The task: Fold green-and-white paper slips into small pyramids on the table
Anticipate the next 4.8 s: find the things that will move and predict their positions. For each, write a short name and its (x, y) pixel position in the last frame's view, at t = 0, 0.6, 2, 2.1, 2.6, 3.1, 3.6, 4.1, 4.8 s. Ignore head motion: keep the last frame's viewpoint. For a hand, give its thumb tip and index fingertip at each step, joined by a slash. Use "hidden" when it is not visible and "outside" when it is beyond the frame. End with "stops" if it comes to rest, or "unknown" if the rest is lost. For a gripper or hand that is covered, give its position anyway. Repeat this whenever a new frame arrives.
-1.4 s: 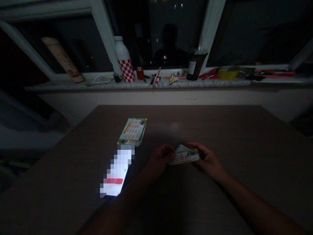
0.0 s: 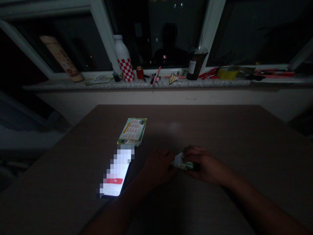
green-and-white folded paper slip: (182, 163) (181, 164) (178, 157) (178, 156) (176, 154) (176, 161) (176, 170) (176, 176) (179, 179)
left hand: (176, 169)/(174, 163) (173, 161)/(173, 162) (176, 164)/(177, 163) (176, 164)/(176, 163) (178, 163)/(177, 162) (175, 163)/(177, 147) (179, 165)/(178, 169) (181, 168)/(175, 173) (182, 168)/(180, 173)
right hand: (188, 172)/(182, 165) (193, 168)/(182, 166) (187, 170)/(181, 166) (186, 169)/(181, 165) (184, 159)/(182, 161) (186, 167)/(185, 168) (183, 166)/(182, 155) (184, 168)/(183, 156) (185, 168)/(195, 164)

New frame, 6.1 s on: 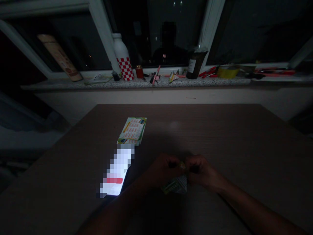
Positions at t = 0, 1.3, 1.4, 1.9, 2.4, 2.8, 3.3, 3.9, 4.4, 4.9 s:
green-and-white folded paper slip: (179, 182) (179, 182) (179, 182) (177, 172) (187, 150) (189, 148) (190, 148) (187, 151) (180, 147) (177, 151)
left hand: (186, 170)/(182, 177) (185, 170)/(181, 176) (184, 169)/(180, 175) (179, 158)/(178, 162) (179, 160)/(179, 148) (181, 165)/(184, 161) (183, 162)/(178, 160) (183, 166)/(181, 160) (180, 161)/(182, 162) (182, 164)/(183, 165)
right hand: (184, 178)/(188, 178) (186, 174)/(188, 176) (186, 172)/(188, 176) (184, 168)/(184, 171) (185, 156)/(185, 162) (186, 155)/(186, 161) (185, 156)/(186, 163) (184, 158)/(184, 164) (184, 160)/(185, 164) (184, 163)/(185, 167)

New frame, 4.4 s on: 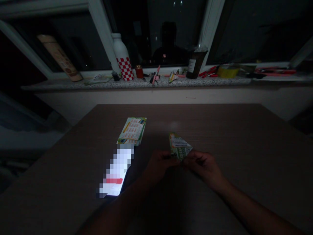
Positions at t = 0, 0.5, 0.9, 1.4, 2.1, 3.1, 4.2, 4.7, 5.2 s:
green-and-white folded paper slip: (179, 147) (177, 151) (178, 153) (178, 150) (181, 152) (176, 158) stops
left hand: (180, 161)/(181, 163) (182, 164)/(183, 165) (183, 165)/(183, 166) (182, 163)/(184, 162) (182, 168)/(179, 148) (172, 166)/(171, 162) (170, 160)/(170, 161) stops
right hand: (184, 160)/(184, 164) (183, 163)/(185, 168) (183, 164)/(186, 168) (180, 166)/(184, 165) (188, 160)/(191, 162) (186, 166)/(181, 167) (184, 159)/(180, 161) stops

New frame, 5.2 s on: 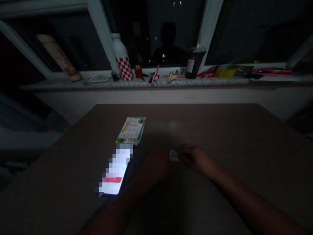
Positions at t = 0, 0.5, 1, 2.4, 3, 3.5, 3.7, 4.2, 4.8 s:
green-and-white folded paper slip: (174, 156) (173, 156) (172, 156) (178, 160) (179, 163) (181, 161) (180, 160) (181, 161) (181, 158)
left hand: (169, 159)/(169, 159) (168, 160)/(170, 158) (167, 162)/(167, 158) (175, 162)/(174, 166) (177, 164)/(176, 167) (177, 163)/(179, 163) (178, 162)/(175, 164) (179, 165)/(167, 167) (174, 160)/(170, 161)
right hand: (181, 157)/(179, 160) (180, 157)/(178, 161) (178, 161)/(176, 161) (183, 164)/(178, 163) (186, 166)/(194, 169) (186, 165)/(187, 166) (188, 164)/(187, 164) (190, 162)/(190, 164) (190, 159)/(188, 160)

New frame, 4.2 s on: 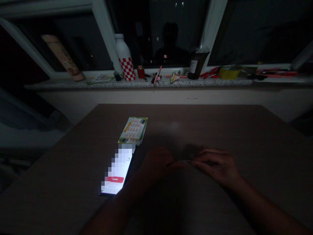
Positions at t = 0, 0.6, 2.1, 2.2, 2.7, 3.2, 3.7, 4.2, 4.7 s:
green-and-white folded paper slip: (184, 162) (185, 159) (182, 165) (183, 165) (181, 168) (182, 172) (182, 170) (183, 172) (182, 178)
left hand: (183, 166)/(170, 168) (177, 161)/(173, 162) (180, 164)/(181, 165) (181, 164)/(182, 164) (183, 162)/(182, 168) (185, 165)/(183, 170) (184, 163)/(182, 169) (184, 165)/(184, 170) (184, 165)/(184, 173)
right hand: (194, 163)/(194, 165) (195, 160)/(192, 161) (191, 163)/(190, 165) (191, 162)/(190, 165) (192, 160)/(189, 165) (189, 165)/(186, 168) (187, 163)/(188, 169) (188, 163)/(190, 167) (187, 165)/(191, 173)

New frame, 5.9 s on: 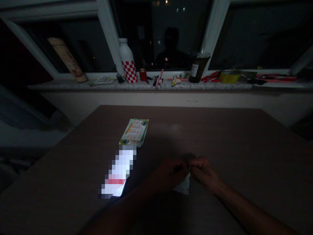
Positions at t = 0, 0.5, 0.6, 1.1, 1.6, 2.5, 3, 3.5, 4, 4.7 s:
green-and-white folded paper slip: (184, 184) (183, 183) (183, 182) (184, 184) (183, 181) (183, 179) (181, 173) (184, 183) (189, 170) (197, 166)
left hand: (188, 171)/(184, 179) (187, 170)/(185, 177) (186, 169)/(185, 176) (188, 171)/(185, 178) (187, 169)/(185, 176) (186, 167)/(185, 173) (182, 161)/(181, 168) (187, 167)/(184, 175) (183, 165)/(181, 170) (184, 173)/(185, 167)
right hand: (188, 169)/(198, 177) (188, 169)/(197, 176) (188, 169)/(195, 175) (189, 170)/(197, 177) (187, 170)/(195, 174) (188, 170)/(194, 172) (187, 164)/(191, 171) (186, 166)/(194, 174) (194, 160)/(202, 169) (200, 156)/(205, 162)

